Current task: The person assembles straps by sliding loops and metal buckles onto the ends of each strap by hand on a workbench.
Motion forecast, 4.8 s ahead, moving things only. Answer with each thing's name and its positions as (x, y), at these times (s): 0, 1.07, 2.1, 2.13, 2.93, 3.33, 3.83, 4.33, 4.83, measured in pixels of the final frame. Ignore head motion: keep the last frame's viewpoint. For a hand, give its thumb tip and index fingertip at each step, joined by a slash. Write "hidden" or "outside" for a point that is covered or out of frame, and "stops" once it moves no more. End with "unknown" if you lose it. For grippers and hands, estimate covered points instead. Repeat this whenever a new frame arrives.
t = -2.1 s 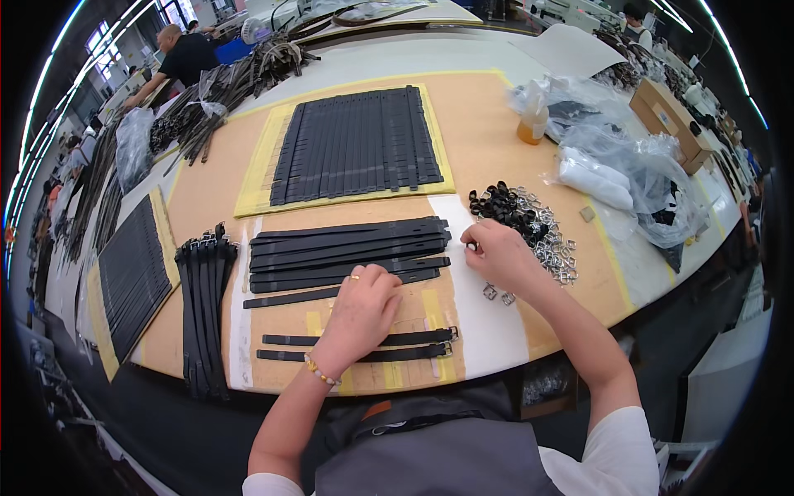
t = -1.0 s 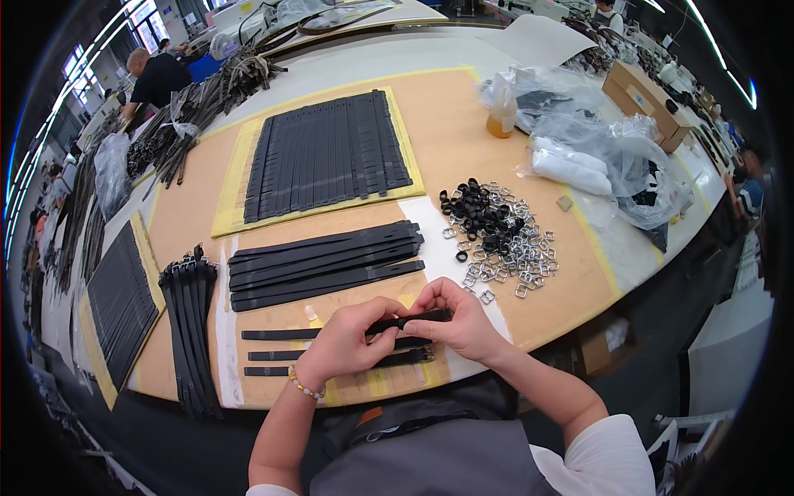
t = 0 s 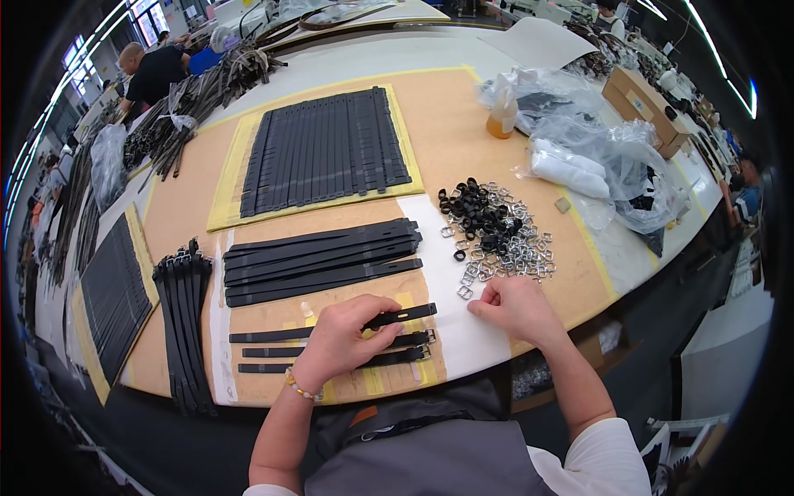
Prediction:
black leather strap: (335, 329) (337, 332) (338, 346) (338, 346) (335, 345) (333, 344) (333, 344) (332, 344) (344, 325)
silver metal buckle: (471, 308) (473, 324) (423, 330) (423, 331) (424, 331) hidden hidden hidden (436, 311)
left hand: (398, 327)/(396, 309) (404, 334)/(402, 317) (418, 345)/(417, 327) (418, 344)/(417, 327) (414, 348)/(412, 328) (405, 346)/(399, 328) (401, 343)/(395, 327) (403, 343)/(398, 325) (395, 332)/(393, 315)
right hand: (479, 307)/(490, 304) (481, 328)/(480, 320) (424, 338)/(427, 326) (423, 338)/(427, 326) (419, 334)/(410, 325) (414, 333)/(414, 336) (412, 332)/(413, 336) (409, 333)/(414, 337) (404, 322)/(410, 325)

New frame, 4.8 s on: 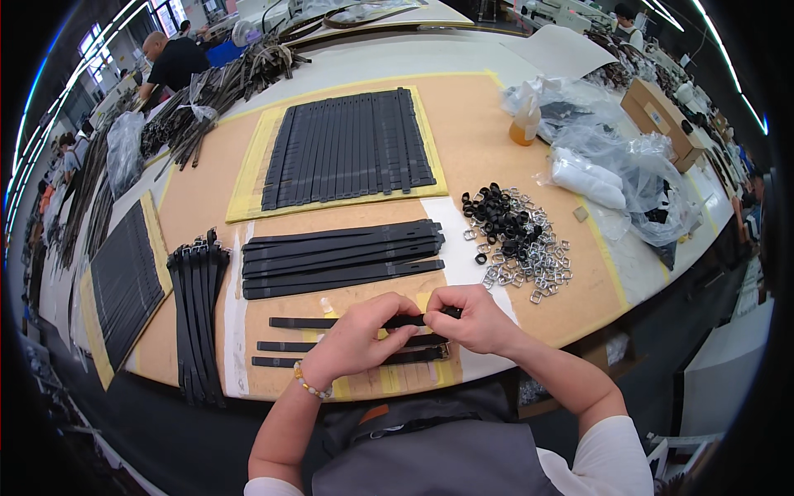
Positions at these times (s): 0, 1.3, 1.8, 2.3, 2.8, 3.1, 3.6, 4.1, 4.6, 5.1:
black leather strap: (344, 280) (346, 281) (352, 299) (348, 309) (345, 309) (345, 309) (348, 318) (350, 325) (359, 317) (352, 330)
small black loop: (481, 258) (438, 272) hidden hidden hidden hidden hidden hidden hidden hidden
silver metal buckle: hidden hidden hidden hidden (457, 288) (449, 293) (429, 317) (421, 316) (431, 305) hidden
left hand: (415, 332)/(413, 314) (395, 278)/(388, 268) (413, 306)/(413, 286) (413, 304)/(405, 289) (414, 304)/(405, 288) (413, 308)/(408, 293) (417, 330)/(417, 313) (424, 330)/(420, 312) (415, 319)/(407, 301) (429, 340)/(430, 319)
right hand: (424, 322)/(429, 325) (442, 274)/(439, 259) (487, 232)/(480, 235) (484, 245)/(483, 241) (463, 286)/(468, 280) (458, 299)/(459, 289) (439, 329)/(440, 320) (424, 325)/(432, 309) (465, 284)/(441, 287) (427, 324)/(426, 322)

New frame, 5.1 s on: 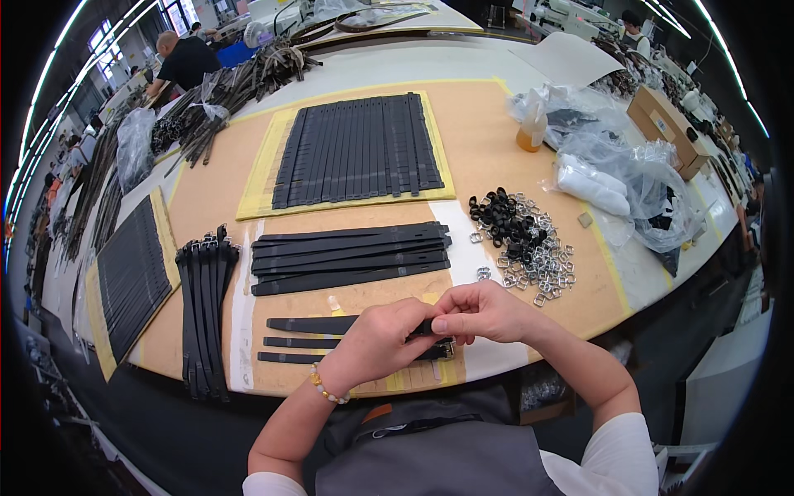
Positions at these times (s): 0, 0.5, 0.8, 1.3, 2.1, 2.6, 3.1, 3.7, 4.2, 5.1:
black leather strap: (351, 279) (351, 279) (351, 279) (351, 279) (351, 279) (348, 282) (339, 291) (348, 314) (352, 322) (354, 327)
small black loop: hidden hidden hidden hidden hidden hidden (482, 238) (452, 291) (445, 306) hidden
silver metal buckle: hidden hidden hidden (455, 322) (455, 306) (455, 306) (455, 306) hidden hidden hidden
left hand: (434, 338)/(436, 318) (426, 337)/(422, 318) (426, 335)/(423, 316) (427, 337)/(423, 321) (376, 338)/(374, 329) (381, 341)/(382, 327) (378, 305)/(387, 275) (405, 316)/(404, 297) (403, 324)/(404, 304) (406, 327)/(401, 312)
right hand: (434, 322)/(432, 321) (434, 326)/(437, 326) (434, 325)/(436, 326) (431, 329)/(436, 327) (439, 281)/(445, 274) (437, 272)/(441, 262) (480, 249)/(486, 248) (456, 298)/(451, 281) (451, 308)/(445, 296) (476, 292)/(476, 280)

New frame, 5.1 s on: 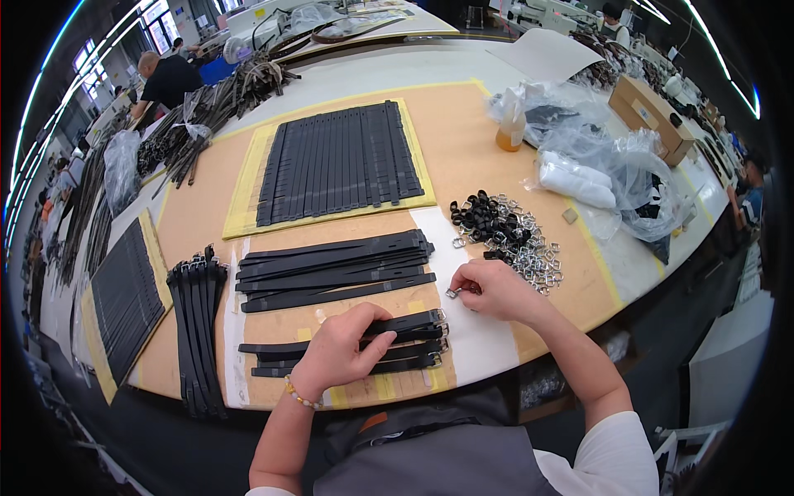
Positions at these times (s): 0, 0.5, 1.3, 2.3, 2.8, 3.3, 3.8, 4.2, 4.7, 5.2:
silver metal buckle: (453, 293) (448, 293) (450, 299) (414, 331) (413, 327) (413, 323) (416, 332) (421, 336) hidden hidden
left hand: (392, 337)/(386, 322) (389, 328)/(385, 314) (391, 328)/(387, 314) (405, 345)/(400, 328) (409, 347)/(407, 330) (399, 339)/(393, 320) unknown
right hand: (461, 297)/(461, 285) (461, 286)/(462, 280) (459, 300)/(460, 296) (418, 337)/(419, 328) (407, 341)/(413, 325) (453, 304)/(435, 302) (436, 326)/(423, 322) (413, 341)/(410, 340) (415, 339)/(415, 339) (413, 336)/(417, 339)

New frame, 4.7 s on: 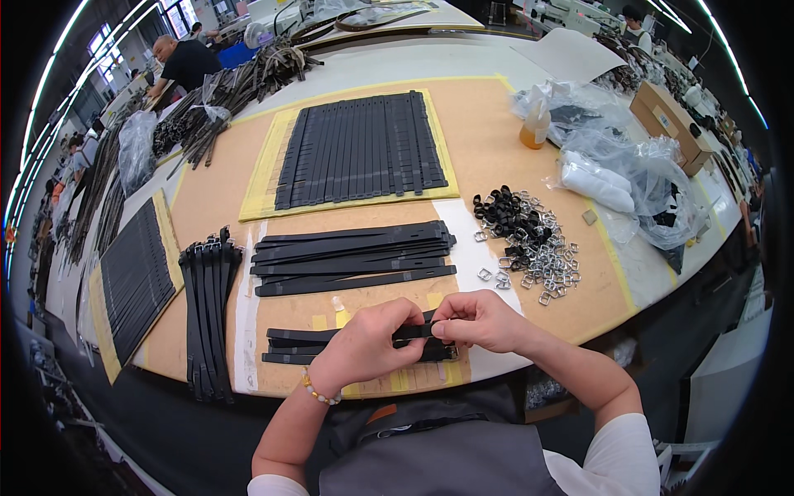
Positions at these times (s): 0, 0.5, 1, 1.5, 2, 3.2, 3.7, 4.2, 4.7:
black leather strap: (356, 281) (356, 281) (356, 281) (356, 281) (356, 281) (356, 292) (347, 275) (351, 289) (365, 305)
small black loop: hidden hidden hidden hidden hidden (473, 218) (437, 246) (443, 267) (417, 293)
left hand: (422, 341)/(416, 323) (421, 339)/(417, 321) (422, 339)/(417, 321) (421, 345)/(417, 329) (383, 348)/(379, 335) (409, 293)/(404, 283) (389, 270)/(391, 253) (396, 286)/(399, 271) (419, 305)/(421, 282)
right hand: (433, 330)/(433, 330) (432, 327)/(434, 330) (428, 330)/(434, 331) (421, 332)/(426, 336) (433, 331)/(438, 328) (477, 220)/(476, 218) (444, 245)/(426, 242) (448, 262)/(435, 261) (425, 291)/(421, 274)

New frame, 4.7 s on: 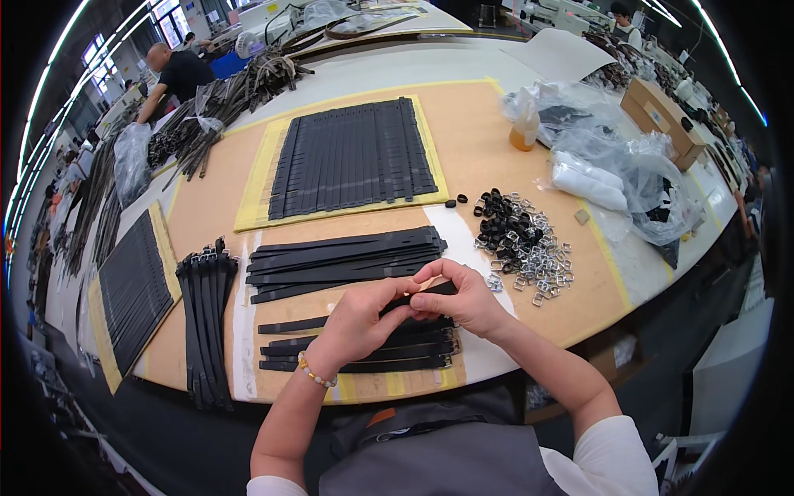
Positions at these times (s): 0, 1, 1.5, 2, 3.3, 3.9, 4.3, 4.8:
black leather strap: (357, 312) (345, 320) (336, 318) (335, 318) (333, 328) (339, 339) (342, 339) (347, 339)
silver metal buckle: hidden (461, 274) (431, 301) (421, 301) (430, 301) (413, 322) (415, 320) (427, 326)
left hand: (411, 311)/(412, 288) (405, 314)/(400, 300) (396, 307)/(389, 293) (393, 306)/(386, 291) (399, 319)/(391, 305) (413, 335)/(410, 317) (416, 331)/(407, 312) (419, 336)/(414, 319)
right hand: (416, 297)/(413, 281) (469, 277)/(467, 271) (463, 269)/(467, 265) (419, 303)/(434, 291) (439, 292)/(437, 296) (418, 323)/(421, 314) (428, 311)/(430, 302) (436, 321)/(423, 310)

